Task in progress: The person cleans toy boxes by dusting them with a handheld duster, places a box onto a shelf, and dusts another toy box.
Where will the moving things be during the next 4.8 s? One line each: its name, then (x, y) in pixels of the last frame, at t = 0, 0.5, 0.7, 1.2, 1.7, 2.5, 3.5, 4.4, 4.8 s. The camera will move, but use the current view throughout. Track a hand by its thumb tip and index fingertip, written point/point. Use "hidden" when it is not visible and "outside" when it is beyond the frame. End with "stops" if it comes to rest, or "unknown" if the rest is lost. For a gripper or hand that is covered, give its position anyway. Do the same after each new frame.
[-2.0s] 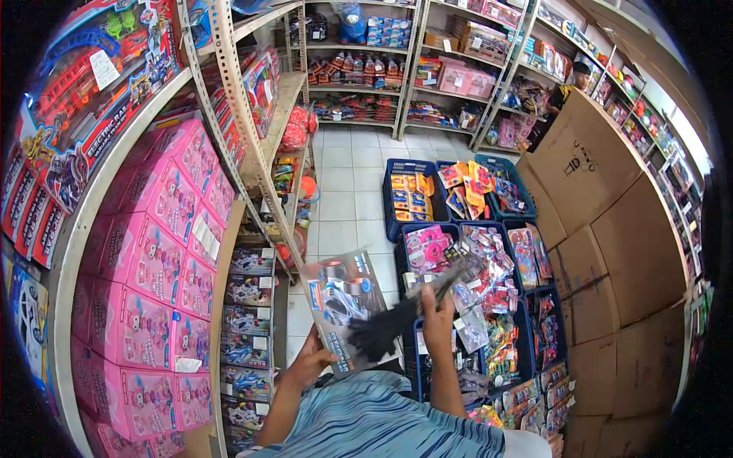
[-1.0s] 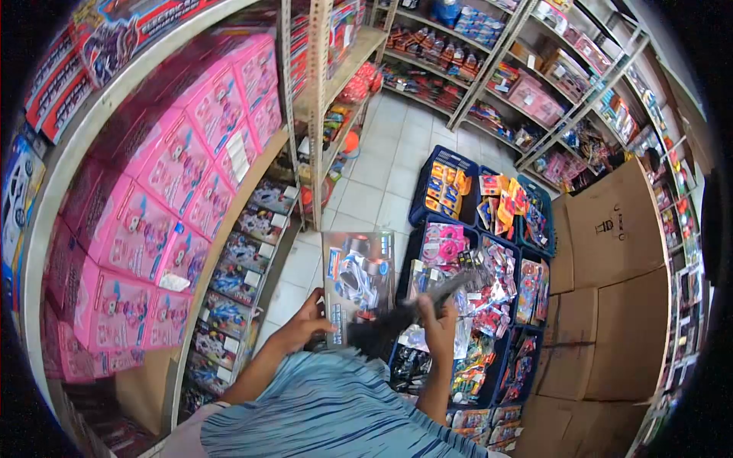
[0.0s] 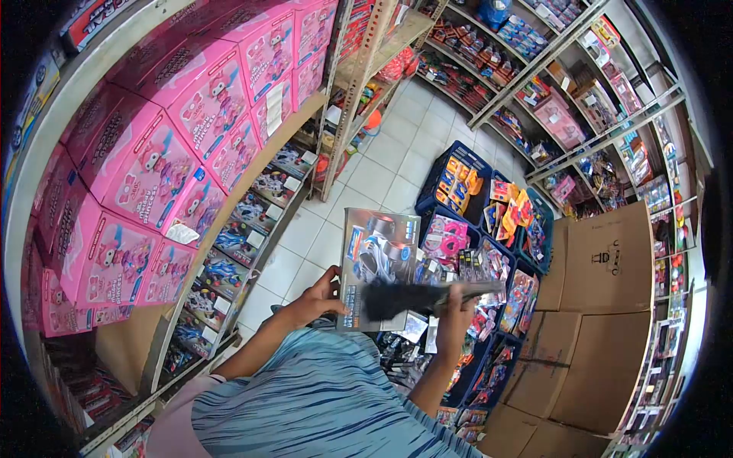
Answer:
black feather duster: (421, 298) (435, 290) (420, 301) (408, 303) (426, 304) (502, 241) (507, 197) (439, 193) (408, 220)
gray toy car box: (380, 268) (375, 272) (373, 273) (372, 272) (400, 271) (459, 233) (452, 215) (396, 200) (363, 205)
left hand: (348, 309)/(350, 276) (344, 314)/(346, 280) (343, 314)/(346, 280) (345, 313)/(345, 276) (371, 310)/(373, 279) (442, 266)/(437, 231) (441, 243)/(438, 221) (388, 244)/(376, 219) (350, 246)/(342, 222)
right hand: (455, 287)/(449, 287) (467, 286)/(461, 285) (456, 290)/(449, 290) (444, 284)/(436, 290) (461, 289)/(453, 289) (525, 239)/(515, 245) (533, 191)/(522, 192) (462, 180)/(456, 186) (427, 203)/(424, 213)

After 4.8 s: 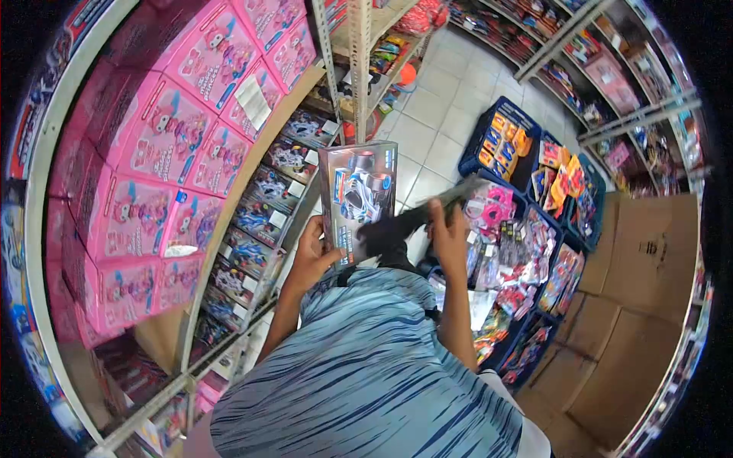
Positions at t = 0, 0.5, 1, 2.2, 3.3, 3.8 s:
black feather duster: (412, 220) (404, 250) (382, 264) (400, 291) (407, 274) (418, 262)
gray toy car box: (360, 203) (335, 218) (318, 246) (344, 280) (351, 284) (366, 275)
left hand: (344, 251)/(335, 223) (314, 261)/(310, 229) (300, 288)/(293, 259) (318, 314)/(316, 286) (329, 316)/(327, 289) (344, 306)/(344, 280)
right hand: (435, 201)/(434, 210) (425, 242)/(424, 243) (410, 253)/(403, 256) (425, 287)/(417, 285) (436, 278)/(426, 278) (453, 257)/(441, 260)

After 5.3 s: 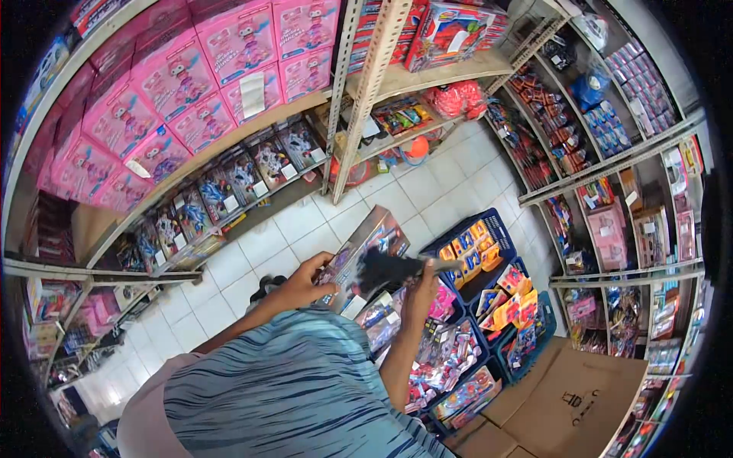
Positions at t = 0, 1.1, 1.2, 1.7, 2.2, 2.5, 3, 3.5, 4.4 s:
black feather duster: (403, 268) (427, 298) (411, 307) (427, 304) (427, 309) (429, 295) (396, 270) (417, 246) (421, 247)
gray toy car box: (363, 261) (401, 265) (404, 264) (405, 274) (402, 279) (392, 266) (359, 254) (378, 260) (347, 248)
left hand: (337, 290)/(341, 266) (372, 277)/(376, 266) (375, 278)/(379, 263) (375, 285)/(381, 273) (370, 283)/(377, 276) (359, 270)/(368, 264) (330, 264)/(338, 256) (357, 294)/(358, 267) (316, 275)/(323, 250)
right hand: (434, 262)/(421, 267) (453, 297)/(440, 299) (440, 298)/(431, 301) (449, 307)/(440, 304) (457, 304)/(446, 300) (453, 298)/(443, 291) (423, 255)/(416, 260) (441, 249)/(434, 246) (449, 253)/(436, 250)

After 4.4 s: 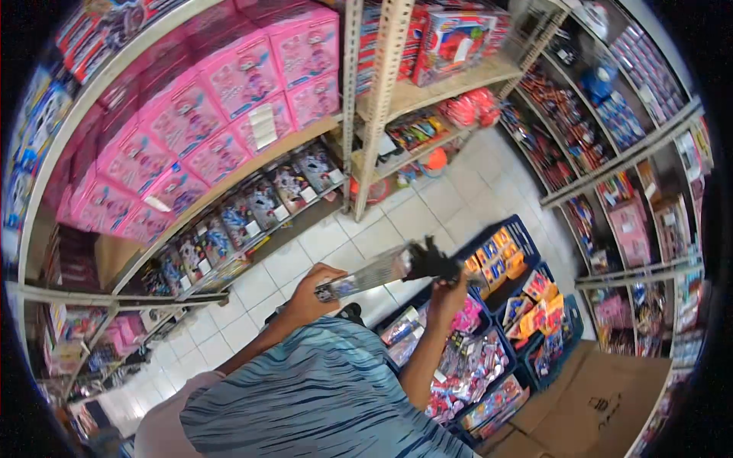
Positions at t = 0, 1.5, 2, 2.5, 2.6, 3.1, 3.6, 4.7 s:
black feather duster: (441, 267) (317, 284) (325, 295) (339, 329) (342, 335) (355, 365) (354, 345) hidden
gray toy car box: (366, 275) (274, 257) (291, 259) (277, 216) (274, 214) (266, 211) (268, 211) (265, 202)
left hand: (338, 301)/(343, 278) (245, 265)/(260, 254) (266, 271)/(274, 262) (265, 226)/(269, 228) (263, 220)/(266, 223) (261, 214)/(251, 209) (269, 221)/(264, 202) (203, 299)/(229, 302)
right hand: (469, 271)/(457, 269) (317, 274)/(312, 280) (325, 287)/(331, 288) (358, 384)/(357, 385) (358, 388)/(357, 389) (358, 356)/(363, 360) (362, 338)/(368, 343) (349, 386)/(345, 389)

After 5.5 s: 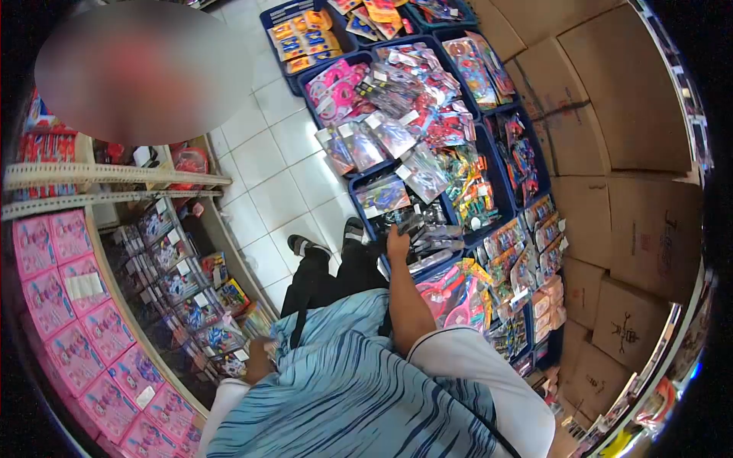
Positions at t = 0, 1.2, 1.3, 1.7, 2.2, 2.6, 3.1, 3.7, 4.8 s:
black feather duster: (392, 235) (376, 250) (374, 242) (369, 229) (370, 226) (369, 220) (370, 247) (408, 248) (167, 207)
colorful blue toy package: (384, 197) (384, 197) (384, 197) (384, 197) (383, 194) (383, 190) (384, 209) (420, 189) (126, 233)
left hand: (276, 345)/(271, 351) (333, 301)/(332, 290) (331, 299)/(331, 290) (325, 292)/(324, 287) (321, 285)/(321, 281) (323, 284)/(324, 283) (326, 276)/(324, 271) (261, 319)/(260, 319) (134, 256)/(138, 248)
right hand: (395, 224)/(397, 233) (385, 231)/(384, 232) (381, 224)/(379, 226) (375, 206)/(373, 210) (379, 203)/(373, 208) (382, 197)/(375, 201) (387, 219)/(377, 218) (430, 214)/(415, 221) (142, 194)/(157, 199)

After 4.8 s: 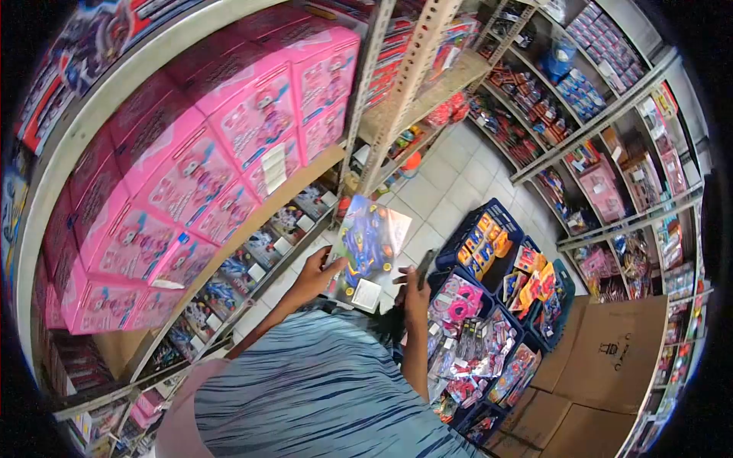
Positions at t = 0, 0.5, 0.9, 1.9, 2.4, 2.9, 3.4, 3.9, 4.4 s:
black feather duster: (407, 298) (450, 262) (475, 260) (477, 265) (486, 238) (481, 232) (474, 243) (463, 225) (470, 204)
colorful blue toy package: (369, 252) (405, 257) (442, 253) (466, 252) (459, 251) (452, 227) (445, 218) (443, 208) (443, 210)
left hand: (344, 261)/(342, 251) (383, 255)/(384, 257) (423, 248)/(421, 252) (442, 252)/(441, 259) (437, 248)/(439, 254) (429, 221)/(432, 229) (422, 212)/(421, 221) (422, 211)/(420, 216) (420, 207)/(419, 210)
right hand: (412, 269)/(402, 276) (479, 261)/(467, 264) (500, 262)/(490, 265) (498, 253)/(492, 270) (506, 240)/(495, 252) (507, 222)/(496, 232) (494, 229)/(487, 242) (482, 208)/(477, 217) (492, 199)/(483, 209)

